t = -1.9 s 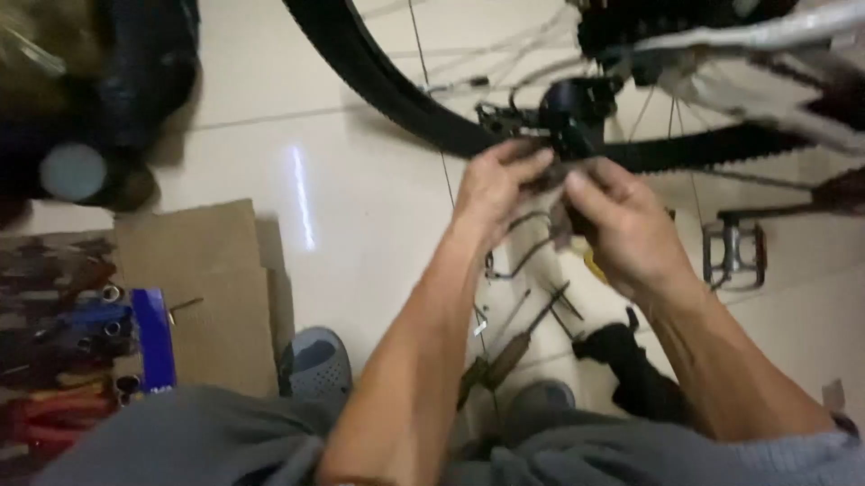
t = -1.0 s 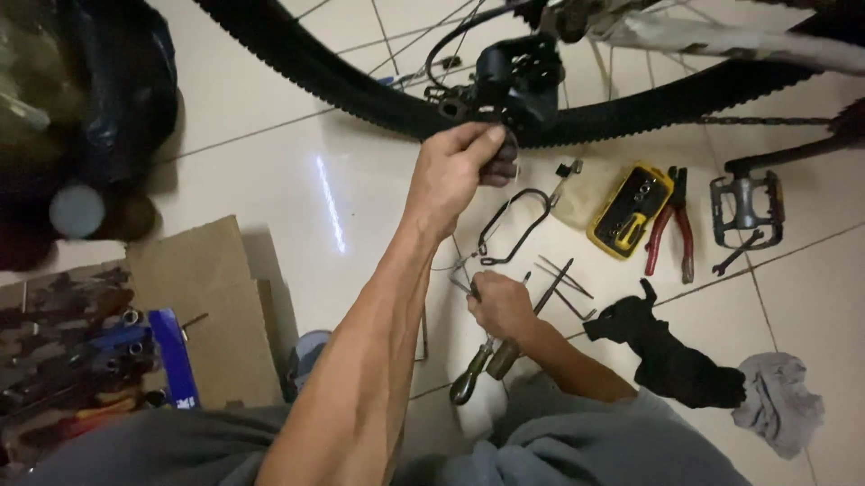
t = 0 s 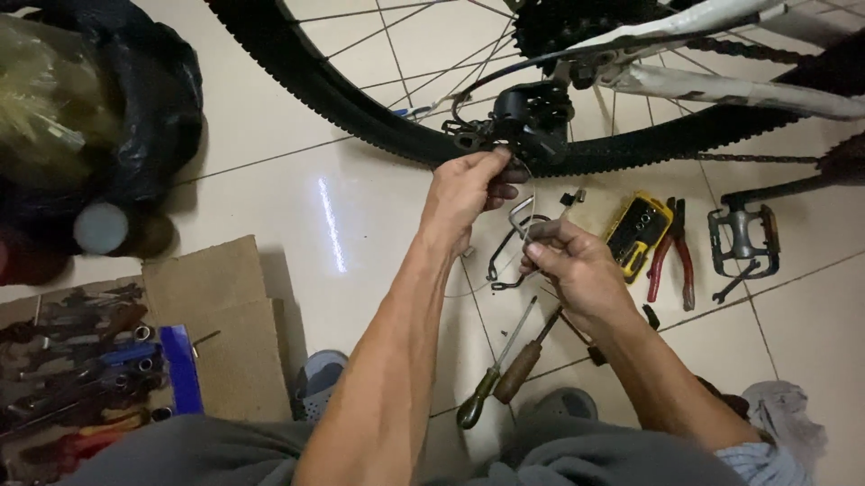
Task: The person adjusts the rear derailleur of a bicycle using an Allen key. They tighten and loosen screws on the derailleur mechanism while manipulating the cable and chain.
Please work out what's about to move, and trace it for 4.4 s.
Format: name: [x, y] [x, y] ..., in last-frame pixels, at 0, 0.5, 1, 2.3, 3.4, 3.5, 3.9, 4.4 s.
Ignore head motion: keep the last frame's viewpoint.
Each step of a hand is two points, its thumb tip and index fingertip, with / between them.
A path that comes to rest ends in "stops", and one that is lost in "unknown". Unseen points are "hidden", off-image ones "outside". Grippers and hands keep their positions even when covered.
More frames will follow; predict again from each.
Z-shaped silver Allen key wrench: [522, 229] [512, 218] [509, 204] [514, 303] stops
left hand: [508, 152]/[517, 160] [511, 155]/[512, 156] [507, 158]/[508, 157] [516, 168]/[517, 161] [517, 160]/[516, 157] [516, 155]/[517, 157] [487, 133]/[513, 153] [524, 155]/[512, 155]
right hand: [526, 248]/[525, 229] [521, 228]/[516, 217] [525, 216]/[523, 207] [522, 298]/[525, 296] [531, 181]/[528, 172] [532, 181]/[528, 174] [526, 182]/[528, 174] [552, 182]/[547, 169]

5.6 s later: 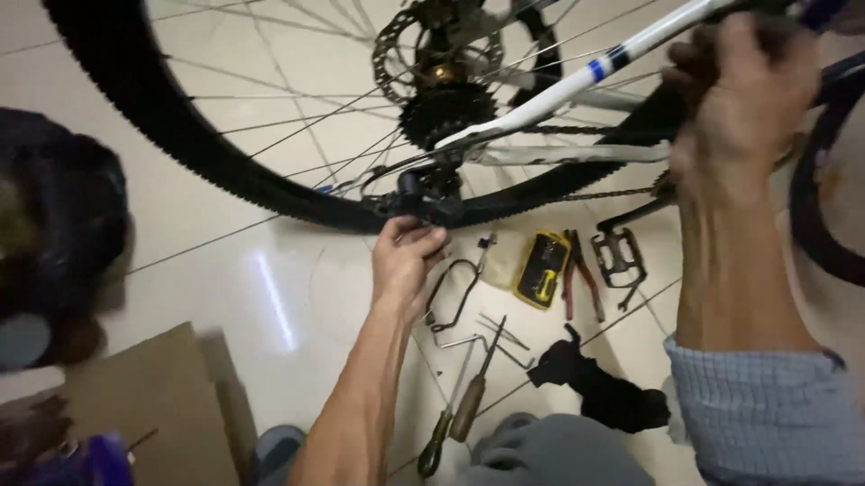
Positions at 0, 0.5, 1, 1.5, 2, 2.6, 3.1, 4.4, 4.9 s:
thin steel shift cable: hidden [428, 254] [424, 273] [400, 277] [387, 261] [380, 257] [374, 267] [370, 361] [370, 361]
left hand: [442, 232]/[422, 221] [415, 223]/[414, 220] [411, 216]/[414, 214] [416, 221]/[421, 226] [414, 223]/[413, 214] [415, 222]/[419, 221] [418, 228]/[414, 218] [414, 228]/[404, 230] [414, 228]/[403, 234]
right hand: [734, 15]/[745, 16] [433, 256]/[443, 245] [430, 249]/[428, 239] [410, 253]/[409, 243] [413, 261]/[410, 253] [415, 256]/[405, 248] [404, 263]/[400, 267] [396, 299]/[398, 300] [434, 279]/[440, 273]

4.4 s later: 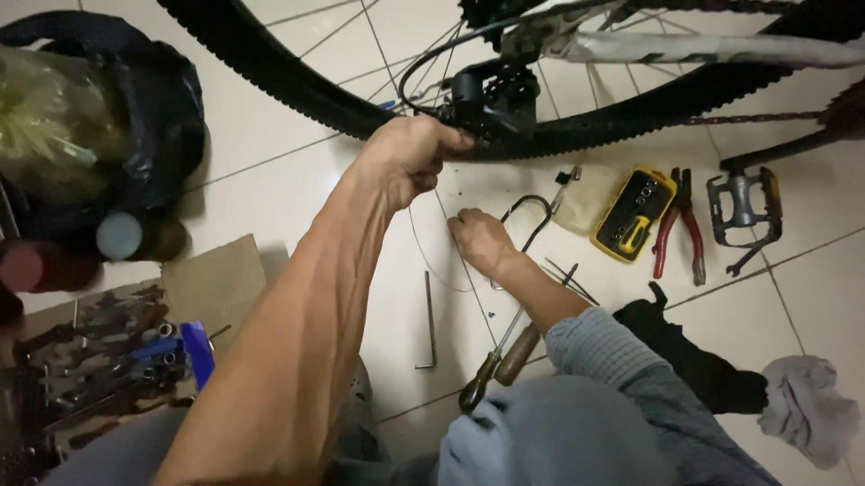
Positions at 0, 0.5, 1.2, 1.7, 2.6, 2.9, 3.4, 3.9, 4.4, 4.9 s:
thin steel shift cable: [420, 250] [420, 250] [420, 250] [420, 250] [420, 250] [383, 271] [411, 254] [418, 239] [419, 249] [435, 225]
left hand: [468, 140]/[455, 142] [468, 141]/[455, 147] [466, 143]/[450, 146] [471, 142]/[452, 143] [467, 140]/[452, 143] [473, 137]/[451, 141] [482, 145]/[458, 149] [484, 144]/[465, 151] [484, 147]/[486, 145] [484, 143]/[481, 154]
right hand: [454, 230]/[457, 231] [495, 209]/[503, 203] [462, 173]/[475, 163] [476, 149]/[485, 149] [483, 147]/[479, 148] [480, 145]/[477, 148] [479, 146]/[485, 150] [480, 147]/[490, 155] [490, 154]/[492, 156] [562, 285]/[563, 282]

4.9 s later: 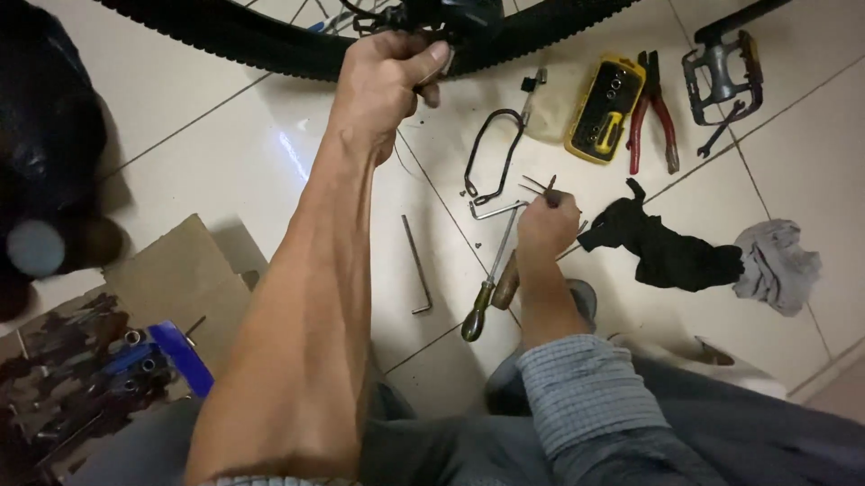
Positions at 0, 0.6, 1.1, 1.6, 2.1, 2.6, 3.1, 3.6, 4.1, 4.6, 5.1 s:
Z-shaped silver Allen key wrench: [497, 211] [489, 205] [522, 139] [454, 107] [442, 109] [484, 121] [500, 108] [483, 82] [480, 68] [508, 73] [471, 115]
thin steel shift cable: [404, 162] [414, 146] [426, 138] [428, 131] [413, 140] [411, 138] hidden hidden hidden [406, 132] [406, 132]
black rear derailleur: [453, 16] outside stops
left hand: [447, 49]/[445, 64] [446, 62]/[443, 52] [459, 55]/[441, 50] [464, 53]/[447, 55] [461, 55]/[436, 48] [458, 57]/[437, 51] [461, 87]/[458, 82] [452, 82]/[440, 72] [447, 71]/[451, 59] [443, 66]/[441, 52] [445, 67]/[441, 48]
right hand: [545, 200]/[545, 197] [481, 220]/[483, 214] [490, 140]/[493, 137] [450, 108]/[444, 102] [447, 105]/[442, 103] [436, 99]/[435, 99] [446, 97]/[444, 101] [471, 84]/[453, 97] [456, 76]/[452, 91] [471, 88]/[460, 100] [469, 103]/[457, 91]

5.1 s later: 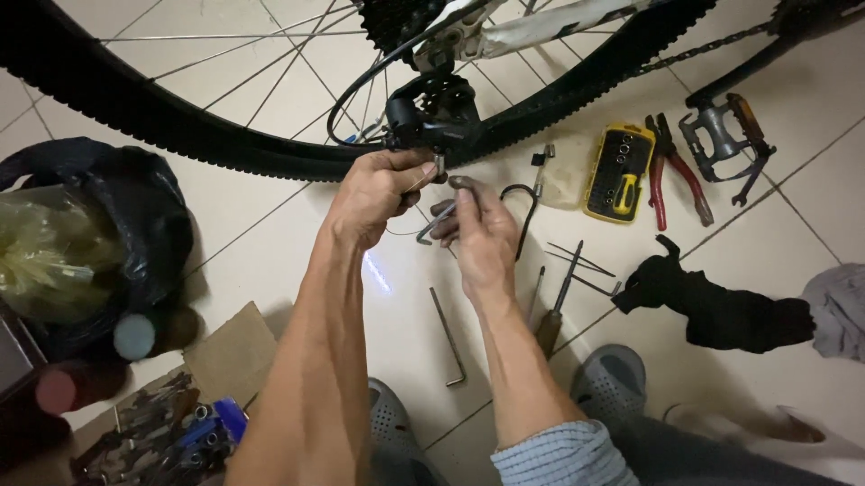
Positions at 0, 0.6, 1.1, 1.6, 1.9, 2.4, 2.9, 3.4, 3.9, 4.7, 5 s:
Z-shaped silver Allen key wrench: [438, 217] [418, 201] [432, 188] [424, 184] [419, 187] [415, 193] [428, 192] [427, 176] [364, 184] [387, 201] [387, 192]
thin steel shift cable: [403, 232] [403, 232] [403, 232] [403, 232] [403, 232] [403, 232] [434, 279] [412, 275] hidden hidden hidden
left hand: [437, 169]/[435, 152] [439, 168]/[436, 155] [440, 165]/[433, 150] [440, 169]/[431, 150] [421, 171]/[418, 160] [418, 158]/[411, 141] [424, 160]/[412, 136] [406, 170]/[411, 170] [423, 175]/[429, 169] [436, 183]/[445, 169] [440, 183]/[450, 169]
right hand: [464, 192]/[454, 183] [435, 195]/[427, 187] [423, 191]/[424, 179] [428, 179]/[425, 178] [430, 181]/[431, 181] [436, 179]/[438, 186] [434, 175]/[436, 177] [425, 161]/[426, 177] [418, 158]/[418, 176] [473, 204]/[468, 216] [472, 210]/[467, 221]

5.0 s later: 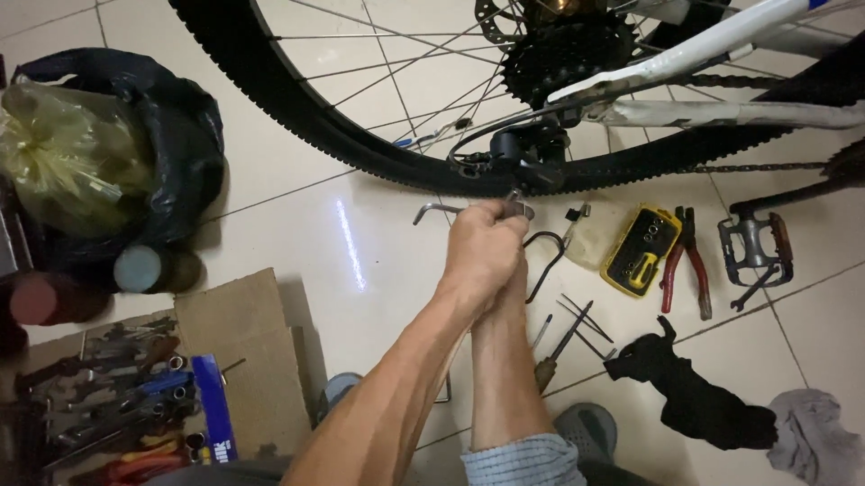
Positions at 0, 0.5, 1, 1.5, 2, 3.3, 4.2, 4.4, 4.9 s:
Z-shaped silver Allen key wrench: [450, 209] [447, 226] [448, 234] [445, 242] hidden [491, 258] [486, 267] [476, 312] hidden
left hand: [524, 222]/[528, 210] [523, 223]/[527, 210] [525, 223]/[526, 210] [517, 225]/[511, 213] [510, 221]/[503, 208] [499, 211]/[506, 186] [496, 188]/[496, 200] [492, 191]/[503, 195] [487, 187]/[499, 191]
right hand: [514, 247]/[504, 256] [511, 249]/[502, 259] [505, 249]/[495, 259] [484, 212]/[472, 225] [504, 200]/[490, 213] [504, 204]/[492, 229] [505, 230]/[499, 236] [478, 273]/[477, 277] [463, 298]/[462, 296]

